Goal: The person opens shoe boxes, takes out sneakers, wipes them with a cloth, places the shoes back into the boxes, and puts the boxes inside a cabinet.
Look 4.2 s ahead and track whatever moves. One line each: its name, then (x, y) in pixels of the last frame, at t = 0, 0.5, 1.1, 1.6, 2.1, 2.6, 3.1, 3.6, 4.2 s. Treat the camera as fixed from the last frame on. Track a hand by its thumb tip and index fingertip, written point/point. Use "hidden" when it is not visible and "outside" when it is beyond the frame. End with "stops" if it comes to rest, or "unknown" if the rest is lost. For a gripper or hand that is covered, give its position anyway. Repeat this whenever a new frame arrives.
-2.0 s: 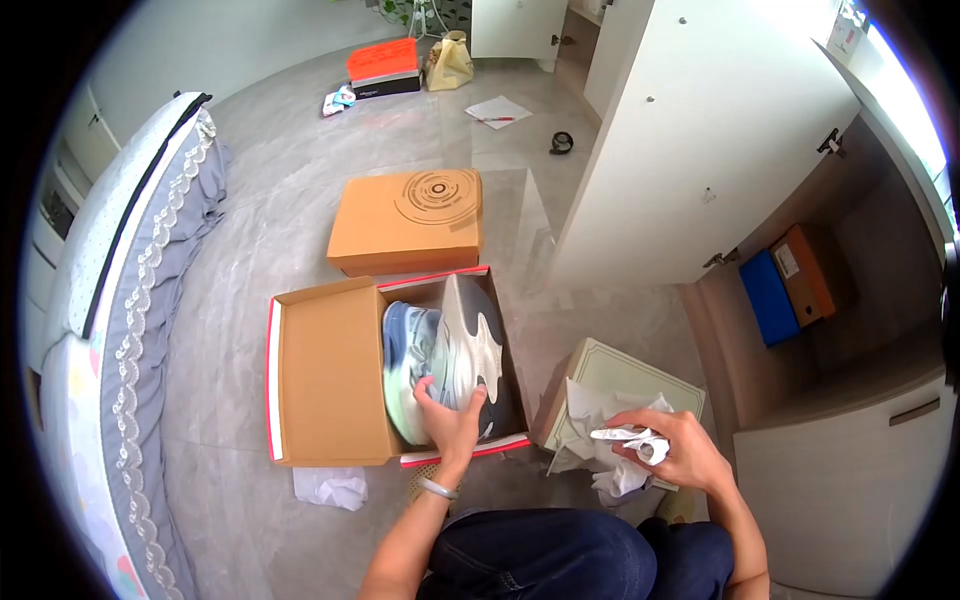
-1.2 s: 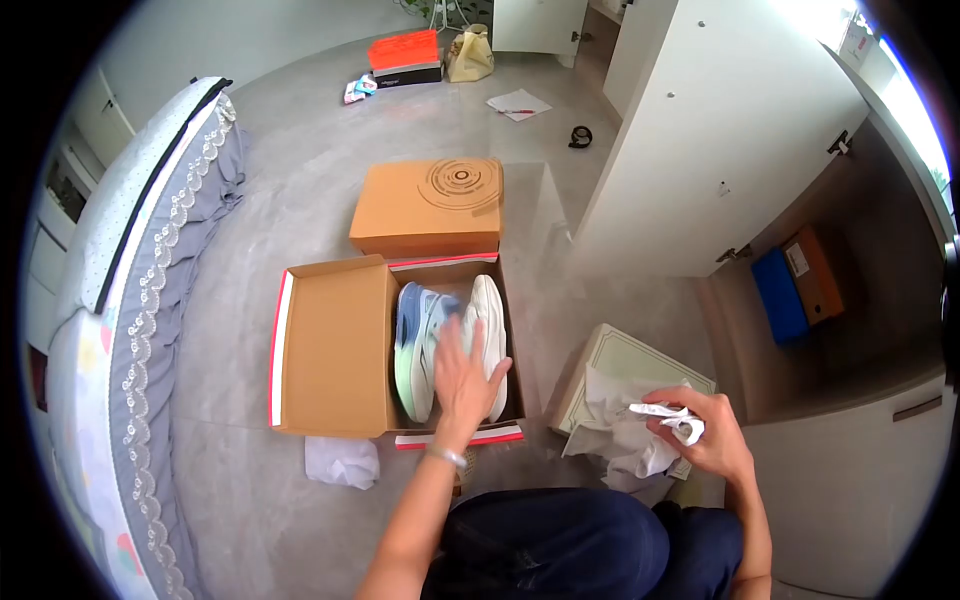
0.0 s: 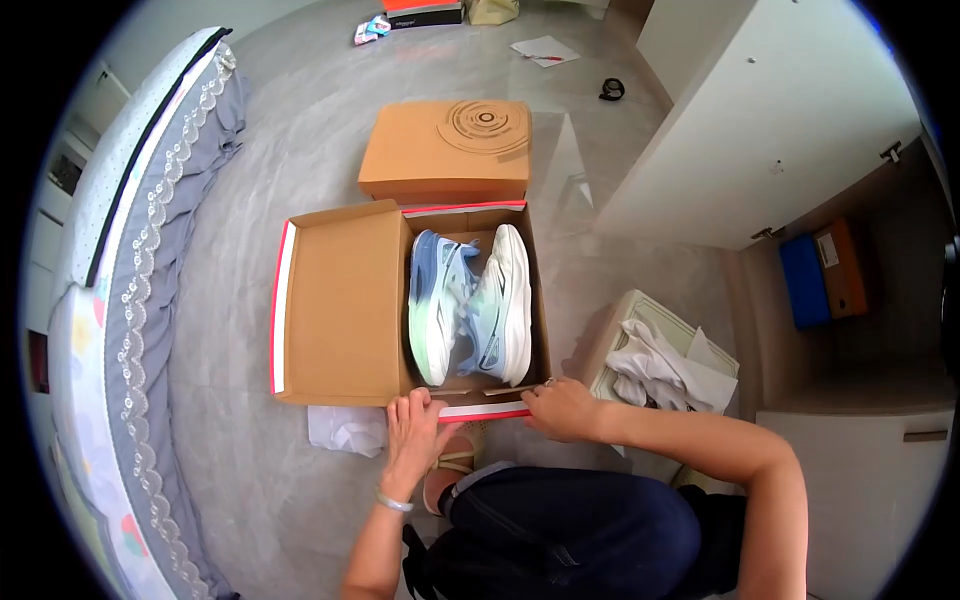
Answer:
left hand: (457, 425)/(442, 406) (447, 396)/(440, 392) (459, 391)/(453, 387) (473, 399)/(468, 394) (478, 391)/(475, 386) (469, 400)/(467, 391) (469, 393)/(476, 385) (470, 404)/(477, 395) (445, 402)/(443, 401)
right hand: (528, 421)/(539, 407) (528, 383)/(529, 380) (526, 377)/(528, 377) (522, 386)/(524, 385) (523, 376)/(525, 374) (523, 377)/(524, 376) (523, 379)/(525, 379) (527, 402)/(517, 388) (537, 401)/(526, 391)

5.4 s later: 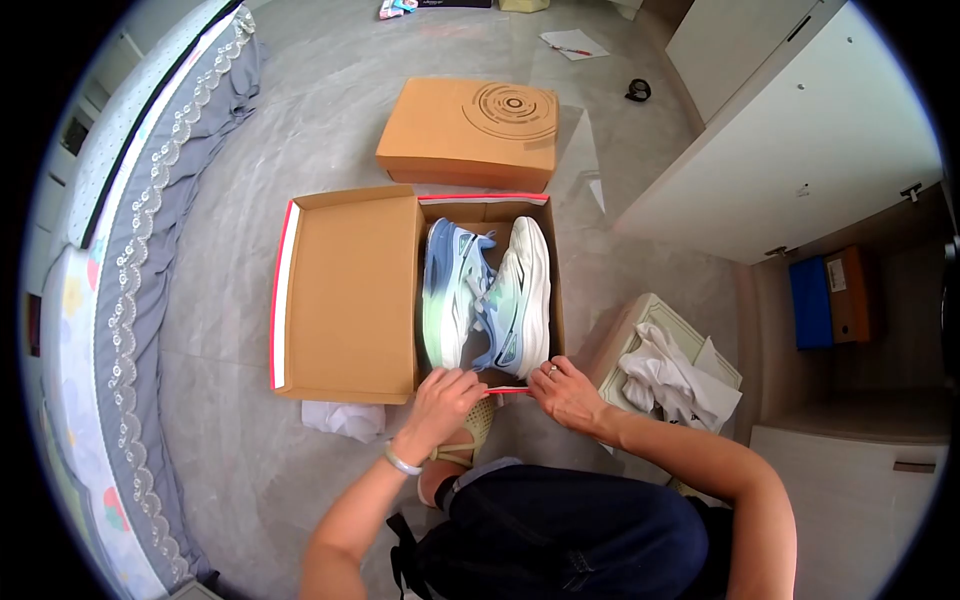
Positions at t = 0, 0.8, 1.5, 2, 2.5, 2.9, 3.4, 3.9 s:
red shoe box: (437, 295) (436, 287) (498, 287) (493, 293) (499, 293) (549, 310) (803, 389) (850, 356)
left hand: (477, 397)/(479, 391) (378, 402)/(358, 387) (476, 410)/(490, 376) (420, 340)/(392, 319) (451, 344)/(453, 333) (453, 424)/(464, 369) (726, 387)/(734, 368) (750, 406)/(726, 433)
right hand: (538, 395)/(539, 386) (531, 397)/(528, 389) (575, 419)/(566, 407) (563, 356)/(563, 342) (571, 338)/(557, 337) (652, 419)/(638, 352) (813, 533)/(824, 462) (865, 432)/(855, 405)

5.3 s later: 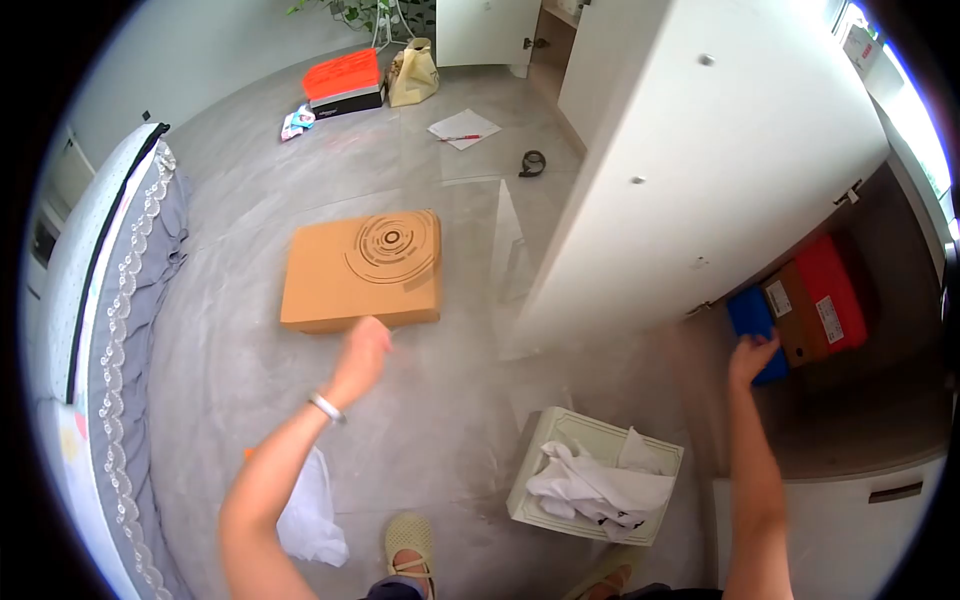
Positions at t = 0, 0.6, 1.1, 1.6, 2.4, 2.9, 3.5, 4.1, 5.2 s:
white cloth with black letters: (597, 486) (597, 486) (597, 486) (597, 486) (656, 453) (654, 509) (667, 521) (664, 524) (696, 506)
brown shoe box with circle print: (362, 270) (368, 273) (405, 326) (408, 407) (414, 419) stops
pale green QMK shoe box: (595, 477) (595, 477) (595, 477) (595, 477) (604, 481) (598, 494) (618, 528) (641, 534) outside
white and grey sneaker with black laces: hidden hidden hidden hidden hidden hidden (602, 486) (595, 468) (627, 523)
left hand: (384, 340)/(384, 347) (317, 278)/(288, 267) (347, 340)/(316, 310) (341, 392)/(307, 357) (559, 486)/(578, 434) (567, 463)/(532, 434) (549, 405)/(538, 399) (584, 474)/(563, 478) (604, 490)/(606, 499)
right hand: (749, 334)/(773, 325) (533, 402)/(527, 390) (472, 376)/(486, 362) (492, 488)/(491, 459) (644, 455)/(652, 429) (667, 490)/(664, 483) (701, 513)/(688, 494) (695, 517)/(691, 504) (726, 505)/(726, 486)

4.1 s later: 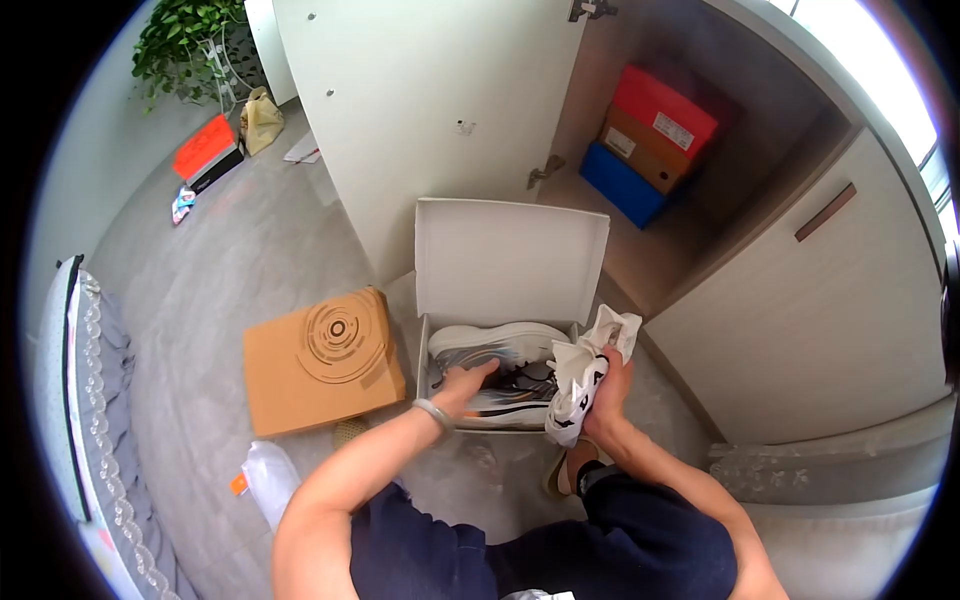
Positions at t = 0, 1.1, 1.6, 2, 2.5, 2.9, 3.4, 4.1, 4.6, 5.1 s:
white cloth with black letters: (588, 372) (608, 338) (624, 318) (676, 295) (646, 323) (641, 326) (643, 289) (606, 266) (512, 328) (604, 266)
pale green QMK shoe box: (502, 352) (484, 325) stops
white and grey sneaker with black laces: (498, 351) (514, 365) (523, 376) (540, 309) (507, 305) (515, 311) (510, 343) (493, 348) (469, 361) (487, 337)
left hand: (491, 360)/(480, 376) (475, 342)/(484, 352) (498, 358)/(517, 369) (457, 319)/(499, 323) (416, 328)/(450, 327) (425, 328)/(459, 328) (517, 386)/(521, 366) (519, 388)/(526, 364) (515, 406)/(522, 387) (471, 352)/(491, 361)
right hand: (608, 347)/(607, 342) (629, 318)/(627, 307) (648, 301)/(648, 278) (720, 258)/(687, 265) (680, 309)/(676, 294) (672, 312)/(669, 295) (644, 312)/(668, 276) (610, 303)/(614, 260) (522, 384)/(494, 353) (604, 303)/(617, 266)

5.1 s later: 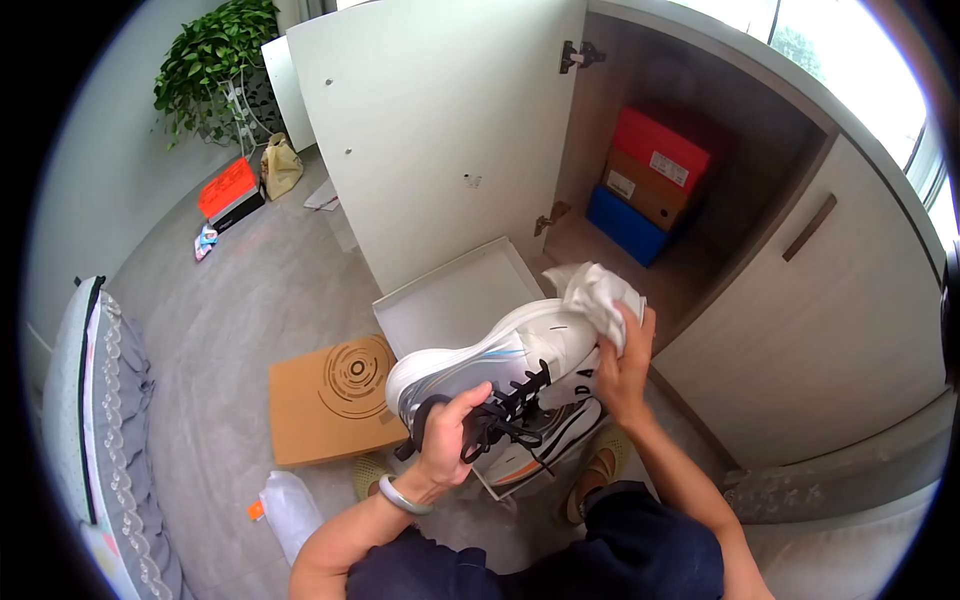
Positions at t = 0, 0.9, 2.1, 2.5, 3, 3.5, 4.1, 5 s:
white cloth with black letters: (597, 304) (591, 295) (464, 412) (504, 426) (567, 465) (583, 440) (577, 433) (646, 443)
white and grey sneaker with black laces: (492, 372) (517, 350) (452, 338) (435, 352) (516, 425) (452, 355) (507, 360) (561, 438)
white and grey sneaker with black laces: (546, 442) (546, 442) (546, 442) (546, 442) (546, 442) (546, 442) (545, 385) (723, 376)
left hand: (479, 386)/(497, 394) (524, 407)/(490, 421) (409, 397)/(442, 381) (394, 384)/(414, 355) (436, 415)/(484, 415) (451, 401)/(449, 416) (505, 408)/(487, 403) (554, 443)/(534, 465)
right hand: (602, 339)/(611, 303) (579, 321)/(617, 291) (499, 460)/(473, 451) (536, 439)/(524, 425) (567, 435)/(559, 413) (586, 450)/(581, 406) (580, 424)/(578, 405) (723, 409)/(711, 391)

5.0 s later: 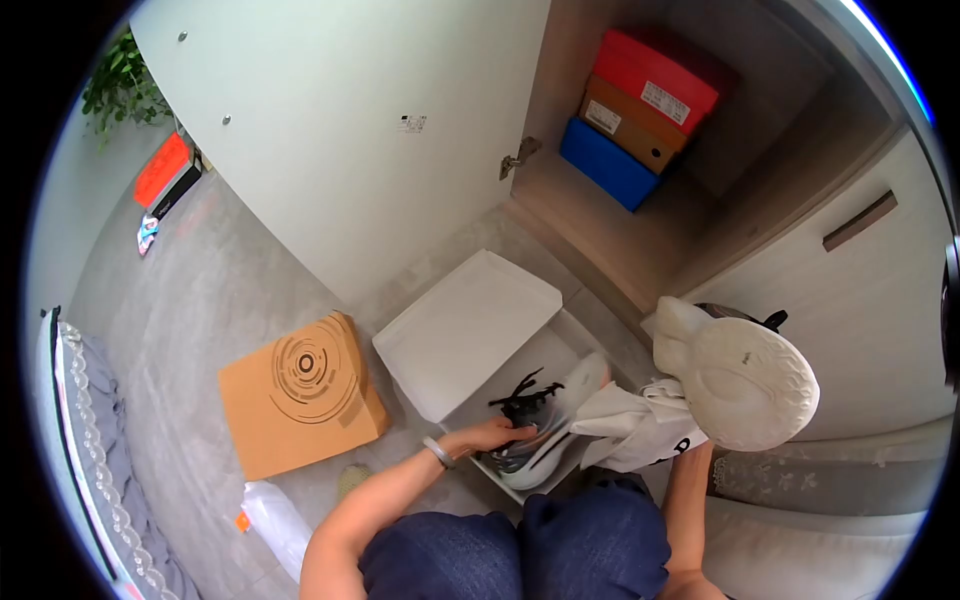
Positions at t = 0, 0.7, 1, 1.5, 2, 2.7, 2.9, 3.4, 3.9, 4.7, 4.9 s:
white cloth with black letters: (638, 424) (634, 427) (631, 422) (622, 451) (574, 451) (610, 424) (617, 389) (601, 396) (570, 406) (564, 409) (581, 399)
pale green QMK shoe box: (502, 375) (471, 349) (481, 370) (466, 339) (458, 343) (457, 358) (456, 358) (446, 338) (449, 334) (447, 342) (450, 344)
white and grey sneaker with black laces: (543, 420) (488, 364) (517, 410) (481, 347) (502, 375) (499, 376) (499, 373) (462, 368) (467, 379) (469, 395) (469, 392)
white and grey sneaker with black laces: (735, 372) (730, 375) (717, 366) (628, 386) (563, 374) (637, 329) (642, 299) (619, 342) (607, 358) stops
left hand: (536, 429)/(515, 449) (466, 352)/(448, 371) (499, 398)/(482, 422) (451, 333)/(439, 351) (479, 378)/(461, 382) (523, 405)/(492, 351) (541, 425)/(513, 355) (474, 411)/(481, 342) (495, 406)/(510, 345) (517, 412)/(513, 360) (521, 414)/(511, 358)
right hand: (723, 390)/(711, 368) (713, 402)/(701, 380) (708, 403)/(696, 380) (672, 406)/(654, 399) (611, 410)/(594, 416) (671, 389)/(647, 378) (672, 369)/(656, 347) (650, 364)/(660, 354) (578, 384)/(590, 355) (568, 393)/(585, 369) (608, 378)/(620, 362)

